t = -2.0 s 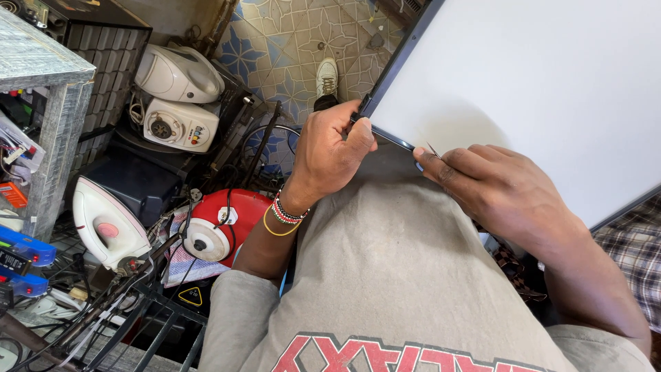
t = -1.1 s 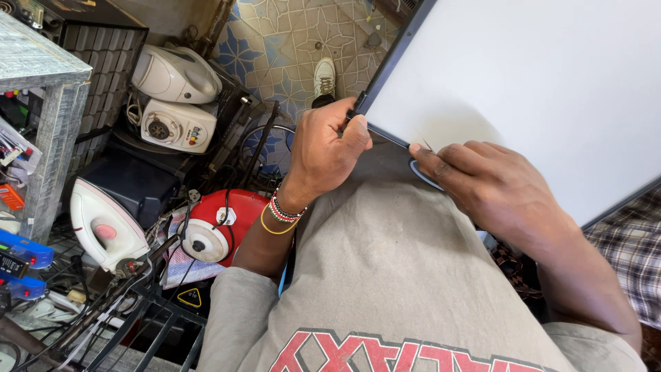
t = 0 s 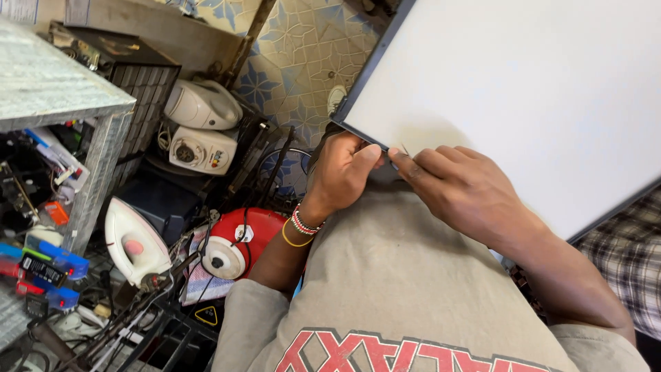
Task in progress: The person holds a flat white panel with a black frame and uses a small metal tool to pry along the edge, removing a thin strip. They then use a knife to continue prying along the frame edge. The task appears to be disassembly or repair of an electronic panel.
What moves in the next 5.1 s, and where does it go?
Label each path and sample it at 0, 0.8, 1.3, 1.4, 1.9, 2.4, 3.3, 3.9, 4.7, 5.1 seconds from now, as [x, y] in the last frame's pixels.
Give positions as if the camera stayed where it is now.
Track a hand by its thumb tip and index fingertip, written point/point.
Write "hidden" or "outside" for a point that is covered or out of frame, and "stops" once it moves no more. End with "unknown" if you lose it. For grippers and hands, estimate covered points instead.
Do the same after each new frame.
white panel with black frame: [516, 88] [503, 99] [509, 107] [510, 107] [509, 105] [506, 105] [512, 108] [518, 115] stops
small metal prying tool: [403, 152] [450, 184] [449, 181] [448, 181] [447, 180] [446, 181] [467, 192] [483, 203] [477, 199] [478, 199]
left hand: [378, 147]/[382, 164] [377, 138]/[362, 176] [377, 141]/[362, 174] [378, 141]/[360, 174] [378, 140]/[361, 174] [420, 158]/[415, 186] [430, 172]/[433, 193] [431, 171]/[421, 196] [436, 171]/[426, 197] [448, 178]/[443, 202]
right hand: [409, 175]/[399, 161] [451, 200]/[437, 185] [458, 196]/[439, 178] [457, 199]/[438, 177] [458, 198]/[437, 178] [465, 195]/[439, 177] [478, 202]/[460, 189] [496, 214]/[473, 198] [495, 213]/[469, 195] [491, 215]/[469, 195]

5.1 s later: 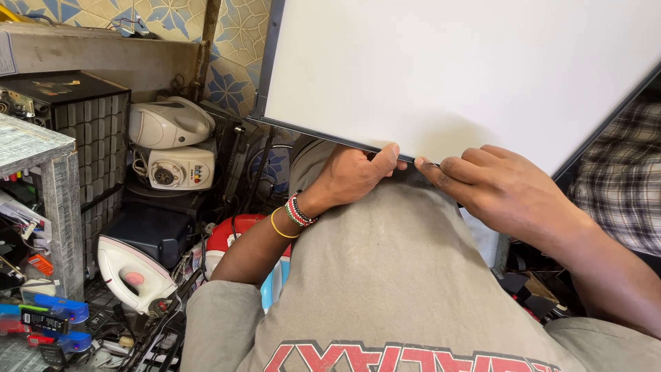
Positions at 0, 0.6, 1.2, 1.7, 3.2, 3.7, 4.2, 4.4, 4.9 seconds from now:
white panel with black frame: [449, 64] [452, 66] [450, 89] [470, 102] [458, 97] [465, 4] outside outside outside
small metal prying tool: [432, 163] [437, 165] [459, 174] [475, 179] [483, 179] [492, 178] [493, 182] stops
left hand: [397, 148]/[401, 174] [411, 151]/[402, 178] [416, 158]/[420, 168] [417, 157]/[413, 173] [435, 165]/[429, 173] [452, 166]/[439, 171] [447, 168]/[443, 191] [418, 157]/[423, 181] [449, 170]/[444, 193]
right hand: [450, 177]/[421, 161] [451, 178]/[430, 168] [470, 182]/[454, 176] [503, 186]/[478, 181] [506, 190]/[473, 178] [503, 192]/[488, 183] [502, 196]/[489, 187] stops

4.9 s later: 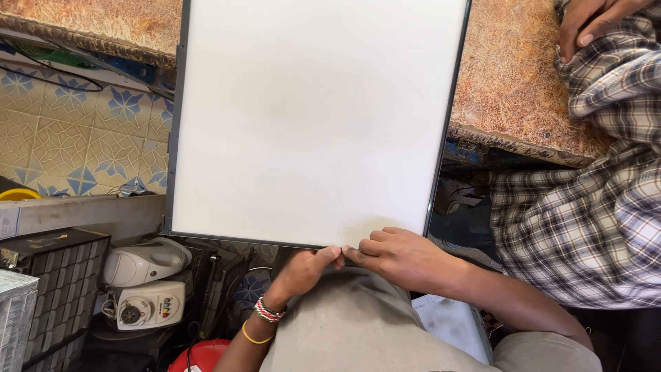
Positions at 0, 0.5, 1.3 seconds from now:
white panel with black frame: [313, 109] [311, 115] [302, 165]
small metal prying tool: [352, 249] [362, 250] [386, 253]
right hand: [362, 260]/[353, 255] [373, 264]/[363, 258] [394, 268]/[382, 261]

